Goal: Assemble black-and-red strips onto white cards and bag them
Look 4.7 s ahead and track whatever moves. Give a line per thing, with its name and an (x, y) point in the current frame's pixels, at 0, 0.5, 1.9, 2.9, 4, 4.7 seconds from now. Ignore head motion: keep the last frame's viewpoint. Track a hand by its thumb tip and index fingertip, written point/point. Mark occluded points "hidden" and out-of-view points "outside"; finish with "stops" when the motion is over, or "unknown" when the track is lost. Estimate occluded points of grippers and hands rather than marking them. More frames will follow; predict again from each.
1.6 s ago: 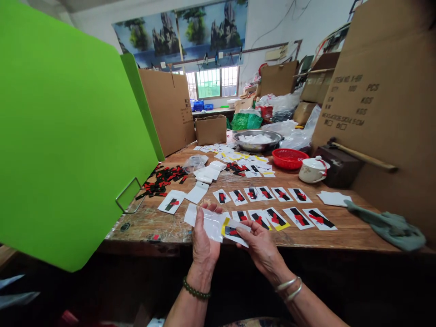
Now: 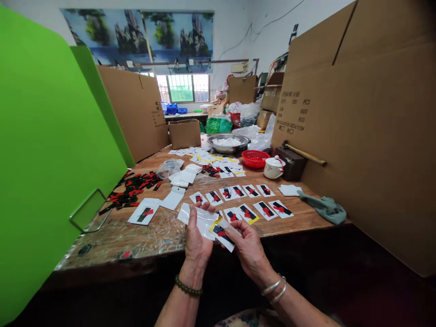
white card with black-and-red strips: (224, 234) (224, 238) (221, 232) (212, 230) (217, 233) (216, 233)
small clear plastic bag: (198, 220) (200, 221) (208, 225) (204, 227) (211, 229) (210, 230)
left hand: (192, 205)/(199, 204) (194, 206)/(202, 204) (207, 211)/(208, 209) (203, 213)/(206, 212) (207, 217)/(212, 215) (204, 218)/(210, 216)
right hand: (224, 226)/(229, 228) (223, 230)/(225, 231) (219, 226)/(225, 222) (215, 229)/(221, 225) (219, 226)/(220, 231) (222, 229)/(222, 231)

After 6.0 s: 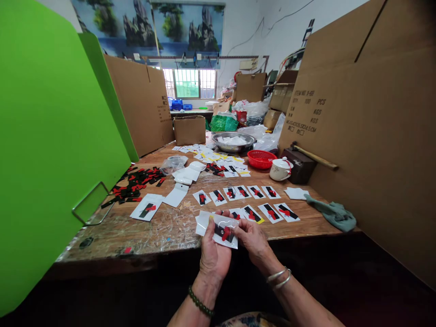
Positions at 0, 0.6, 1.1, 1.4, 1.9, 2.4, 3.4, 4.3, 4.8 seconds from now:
white card with black-and-red strips: (223, 233) (229, 229) (225, 238) (215, 251) (161, 242) (150, 207) (143, 208) stops
small clear plastic bag: (218, 229) (230, 228) (227, 234) (216, 246) (166, 237) (152, 207) (144, 206) stops
small clear plastic bag: (176, 195) (176, 195) (176, 195) (176, 195) (176, 195) (174, 199) (194, 218) (212, 214) (210, 214)
left hand: (213, 217)/(219, 213) (220, 220)/(223, 219) (220, 224)/(221, 224) (216, 233)/(214, 227) (162, 216)/(165, 222) (156, 214)/(150, 203) (195, 211)/(199, 213) (211, 216)/(214, 214) (208, 219)/(211, 223)
right hand: (226, 226)/(232, 232) (233, 224)/(245, 228) (237, 213)/(238, 224) (218, 229)/(225, 236) (179, 225)/(182, 229) (183, 196)/(184, 189) (209, 210)/(207, 212) (213, 216)/(214, 222) (221, 216)/(216, 216)

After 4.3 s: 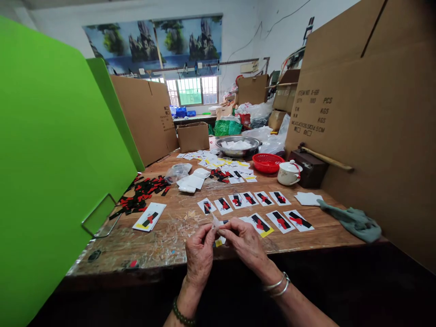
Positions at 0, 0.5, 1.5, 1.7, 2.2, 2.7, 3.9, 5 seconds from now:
small clear plastic bag: (217, 226) (215, 227) (193, 263) (185, 264) (195, 255) (198, 253) (191, 236) (197, 230)
white card with black-and-red strips: (209, 237) (209, 237) (209, 237) (209, 237) (209, 237) (210, 237) (221, 247) (219, 245)
left hand: (216, 229)/(219, 226) (214, 231)/(216, 235) (196, 247)/(201, 243) (188, 247)/(192, 247) (198, 238)/(202, 238) (202, 238)/(204, 237) (192, 220)/(195, 219) (201, 217)/(202, 215)
right hand: (219, 228)/(219, 234) (226, 228)/(222, 229) (214, 262)/(208, 262) (218, 250)/(211, 244) (216, 228)/(213, 228) (210, 227)/(208, 226) (224, 242)/(222, 239) (223, 241)/(224, 240)

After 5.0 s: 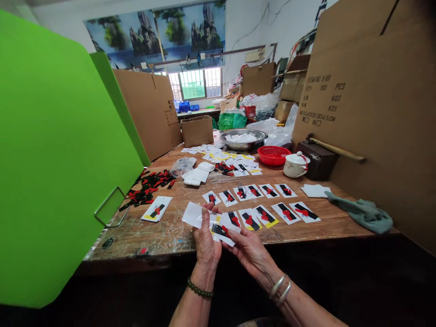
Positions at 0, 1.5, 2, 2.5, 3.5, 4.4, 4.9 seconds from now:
small clear plastic bag: (202, 219) (231, 201) (244, 196) (251, 194) (262, 209) (275, 219) (286, 220)
white card with black-and-red strips: (223, 233) (247, 207) (256, 204) (267, 202) (276, 214) (272, 217) (284, 218)
left hand: (205, 207)/(206, 206) (232, 194)/(234, 189) unknown
right hand: (227, 230)/(227, 229) (243, 207)/(251, 208) (245, 205)/(256, 206) (268, 204)/(270, 206) (273, 215)/(268, 218) (281, 219)/(287, 227) (293, 216)/(291, 220)

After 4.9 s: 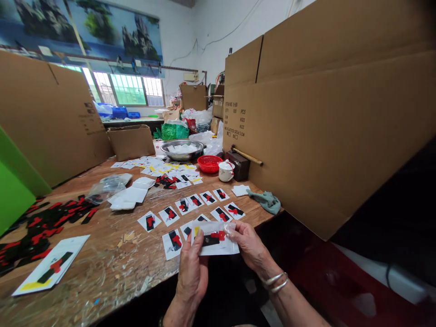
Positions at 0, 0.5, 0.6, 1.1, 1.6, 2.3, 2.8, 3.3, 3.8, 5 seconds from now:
small clear plastic bag: (215, 239) (222, 247) (217, 244) (209, 266) (189, 269) (135, 292) (56, 269) (63, 264) (53, 272) (53, 272)
white card with black-and-red strips: (212, 239) (218, 248) (214, 245) (209, 270) (189, 273) (137, 296) (55, 275) (62, 268) (56, 273) (56, 273)
small clear plastic bag: hidden hidden hidden hidden hidden hidden (135, 195) (134, 194) (124, 233) (137, 256)
left hand: (205, 230)/(204, 224) (213, 236)/(213, 233) (210, 235)/(210, 231) (212, 240)/(210, 241) (193, 243)/(191, 253) (137, 261)/(141, 266) (49, 255)/(54, 250) (72, 263)/(62, 250) (123, 240)/(124, 239) (141, 260)/(146, 257)
right hand: (223, 231)/(224, 233) (229, 230)/(228, 234) (232, 223)/(228, 233) (213, 243)/(222, 248) (194, 249)/(206, 254) (142, 259)/(156, 264) (141, 217)/(137, 214) (141, 199)/(140, 204) (146, 217)/(148, 215) (143, 261)/(147, 267)

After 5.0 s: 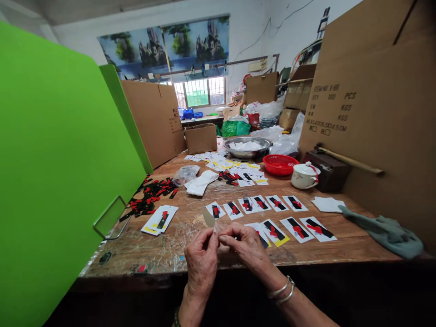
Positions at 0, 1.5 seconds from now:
left hand: (218, 233)/(221, 233) (206, 230)/(211, 228)
right hand: (219, 235)/(221, 242) (230, 233)/(227, 237)

